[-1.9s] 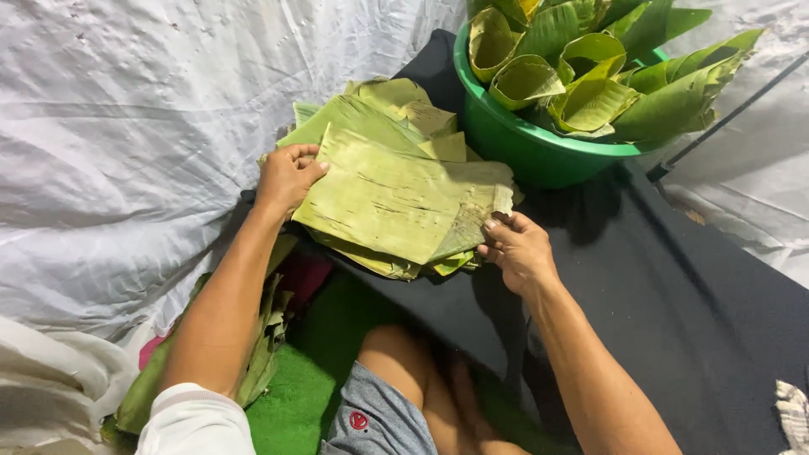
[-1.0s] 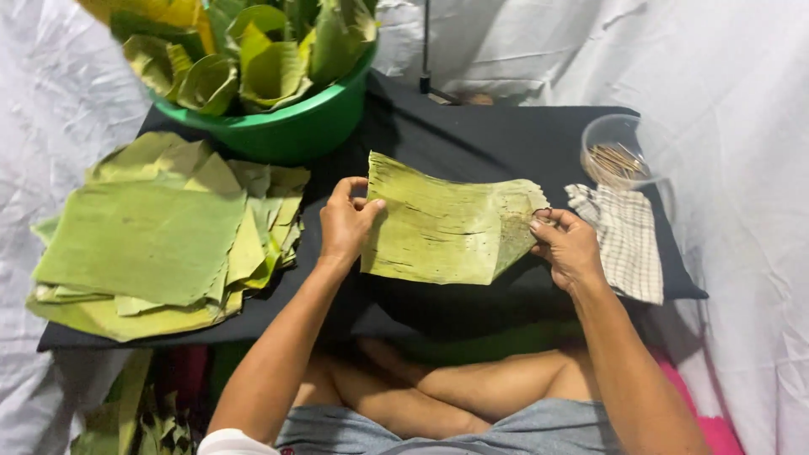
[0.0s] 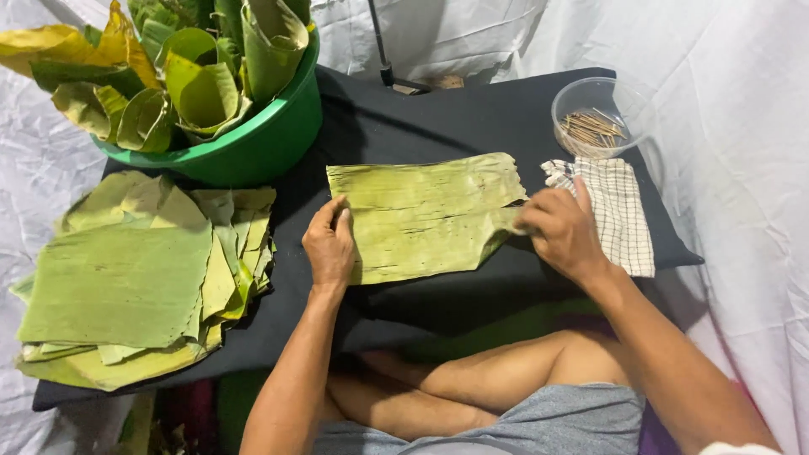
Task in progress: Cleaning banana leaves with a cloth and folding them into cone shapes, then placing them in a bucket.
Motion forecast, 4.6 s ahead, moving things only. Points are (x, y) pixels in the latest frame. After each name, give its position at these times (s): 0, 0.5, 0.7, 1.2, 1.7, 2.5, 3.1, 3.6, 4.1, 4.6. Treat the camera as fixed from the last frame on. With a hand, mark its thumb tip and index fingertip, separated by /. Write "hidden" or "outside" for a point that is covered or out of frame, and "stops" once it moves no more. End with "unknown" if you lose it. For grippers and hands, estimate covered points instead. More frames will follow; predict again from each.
banana leaf piece: (426, 217) (436, 218) (438, 219) (436, 221) (481, 205) (443, 224) (483, 212) (473, 212) (453, 227) (457, 225)
white checkered cloth: (616, 212) (616, 212) (590, 199) (592, 203) (406, 185) (503, 191) (406, 165) (404, 197) (504, 187) (523, 189)
left hand: (346, 211)/(345, 195) (354, 220)/(349, 206) (363, 225)/(355, 211) (386, 250)/(372, 222) (402, 250)/(383, 223) (397, 251)/(372, 221) stops
right hand: (527, 218)/(523, 227) (557, 237)/(540, 240) (580, 212)/(595, 183) (608, 205)/(616, 184) (418, 190)/(416, 171) (488, 208)/(501, 181) (415, 178)/(412, 138) (398, 225)/(408, 192) (485, 205)/(505, 176) (515, 207)/(530, 179)

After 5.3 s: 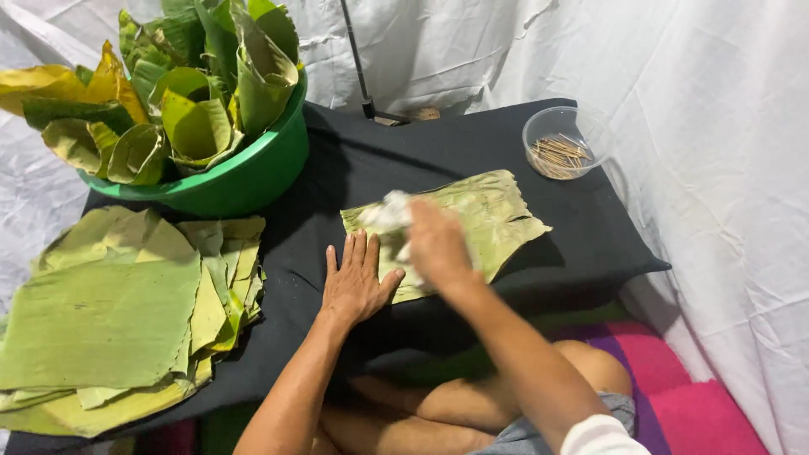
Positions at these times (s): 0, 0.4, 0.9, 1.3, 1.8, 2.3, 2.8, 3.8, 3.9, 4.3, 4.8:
banana leaf piece: (470, 225) (415, 251) (450, 240) (443, 246) (435, 195) (431, 210) (436, 235) (480, 221) (462, 226) (482, 223) (438, 234)
white checkered cloth: (394, 225) (435, 209) (575, 214) (604, 236) (604, 236) (604, 236) (604, 236) (405, 222) (386, 232) (430, 205) (494, 191)
left hand: (397, 271)/(373, 238) (403, 270)/(376, 239) (404, 271)/(376, 240) (377, 244)/(369, 200) (338, 167)/(344, 164) (357, 263)/(357, 263) (367, 295)/(367, 296) (390, 264)/(375, 238) (383, 264)/(375, 243) (390, 263)/(374, 237) (391, 265)/(375, 238)
right hand: (415, 227)/(410, 203) (433, 229)/(440, 202) (566, 227)/(573, 205) (509, 223)/(504, 165) (524, 149)/(519, 138) (533, 216)/(520, 218) (536, 232)/(523, 233) (414, 228)/(421, 202) (375, 247)/(380, 214) (415, 221)/(421, 197) (478, 198)/(485, 177)

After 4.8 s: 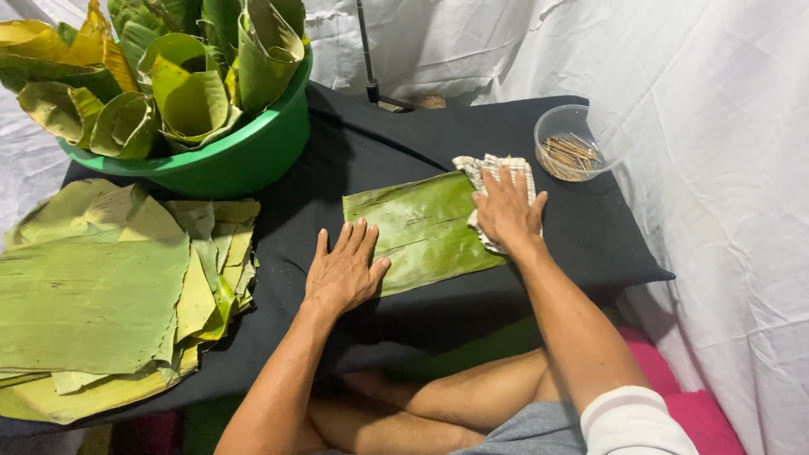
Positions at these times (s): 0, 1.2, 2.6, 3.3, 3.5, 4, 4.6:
banana leaf piece: (437, 230) (437, 221) (441, 222) (453, 217) (414, 232) (445, 214) (436, 231)
white checkered cloth: (498, 190) (485, 199) (518, 222) (387, 234) (430, 225) (387, 236) (496, 193)
left hand: (387, 260)/(371, 230) (387, 256)/(369, 228) (393, 254)/(377, 226) (364, 254)/(357, 226) (366, 254)/(356, 227) (364, 258)/(351, 238) (366, 259)/(356, 229)
right hand: (479, 195)/(487, 174) (474, 208)/(482, 183) (529, 197)/(529, 186) (389, 238)/(396, 212) (439, 225)/(445, 203) (370, 251)/(370, 224) (471, 194)/(480, 173)

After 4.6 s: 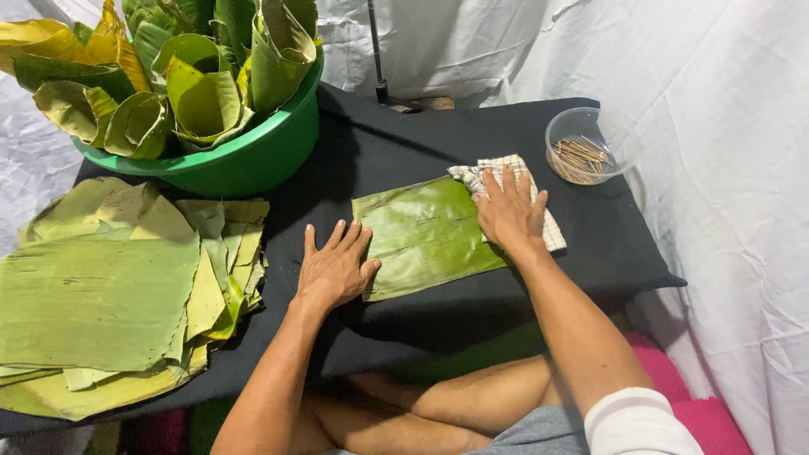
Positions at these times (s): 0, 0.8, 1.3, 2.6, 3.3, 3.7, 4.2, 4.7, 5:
banana leaf piece: (445, 233) (445, 236) (430, 199) (418, 237) (447, 232) stops
white checkered cloth: (508, 196) (590, 233) (590, 233) (428, 217) (535, 206) (617, 241) stops
left hand: (374, 260)/(364, 230) (355, 229)/(369, 188) (339, 179)/(347, 167) (385, 268)/(368, 232) (386, 268)/(366, 231) (384, 274)/(369, 234) (423, 281)/(416, 244) (427, 277)/(421, 239) (438, 262)/(432, 237)
right hand: (479, 196)/(489, 174) (503, 184)/(502, 157) (508, 140)/(499, 138) (441, 208)/(440, 190) (515, 226)/(521, 192) (558, 221)/(563, 204) (512, 219)/(533, 201) (512, 219)/(513, 215) (518, 225)/(519, 204)

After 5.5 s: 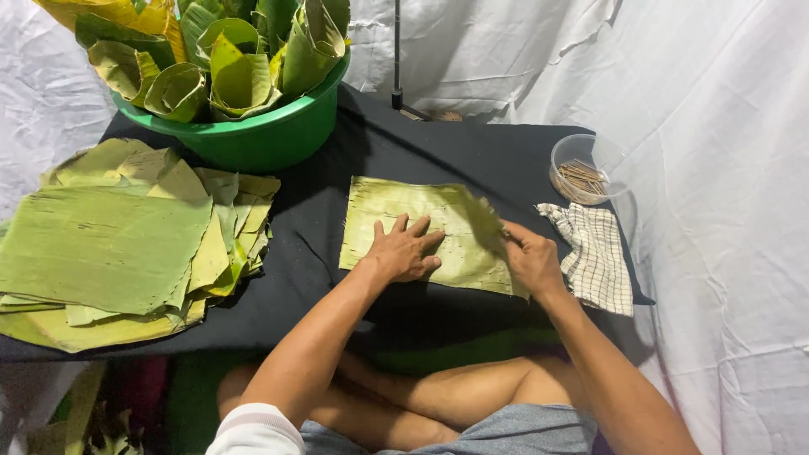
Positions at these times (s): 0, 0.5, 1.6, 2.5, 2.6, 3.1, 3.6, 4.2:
banana leaf piece: (445, 234) (431, 238) (439, 246) (447, 258) (446, 259) (443, 258) (456, 261) (451, 259)
left hand: (439, 260)/(441, 236) (415, 197)/(418, 190) (417, 215)/(418, 210) (422, 236)/(425, 222) (423, 238)/(432, 226) (423, 237)/(435, 227) (436, 250)/(447, 224) (432, 246)/(445, 220)
right hand: (505, 241)/(494, 224) (484, 267)/(474, 248) (517, 264)/(508, 270) (531, 255)/(513, 254) (535, 254)/(516, 252) (515, 265)/(525, 230) (523, 263)/(531, 252) (524, 297)/(519, 289)

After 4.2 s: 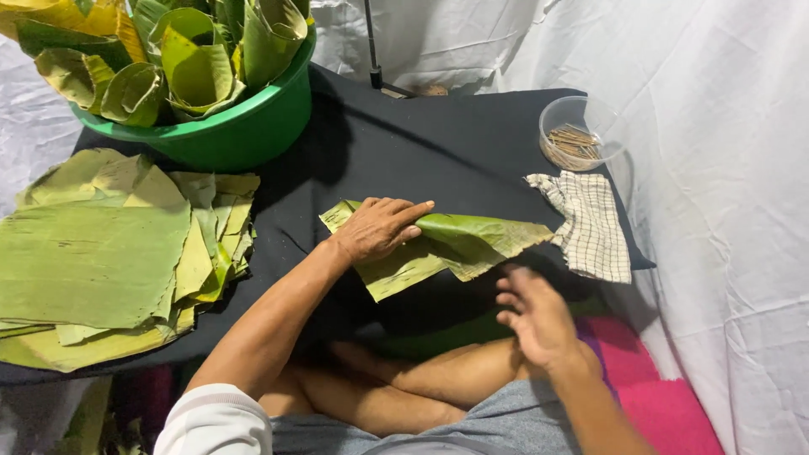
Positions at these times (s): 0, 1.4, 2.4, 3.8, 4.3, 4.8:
banana leaf piece: (439, 243) (444, 248) (426, 217) (421, 237) (416, 242) (423, 250)
left hand: (417, 232)/(430, 203) (403, 247)/(412, 218) (405, 221)/(398, 204) (386, 215)/(346, 191) (392, 212)/(346, 165) (386, 210)/(336, 173)
right hand: (516, 275)/(512, 267) (521, 274)/(513, 282) (489, 253)/(482, 238) (460, 272)/(439, 232) (444, 273)/(446, 229) (471, 250)/(444, 229)

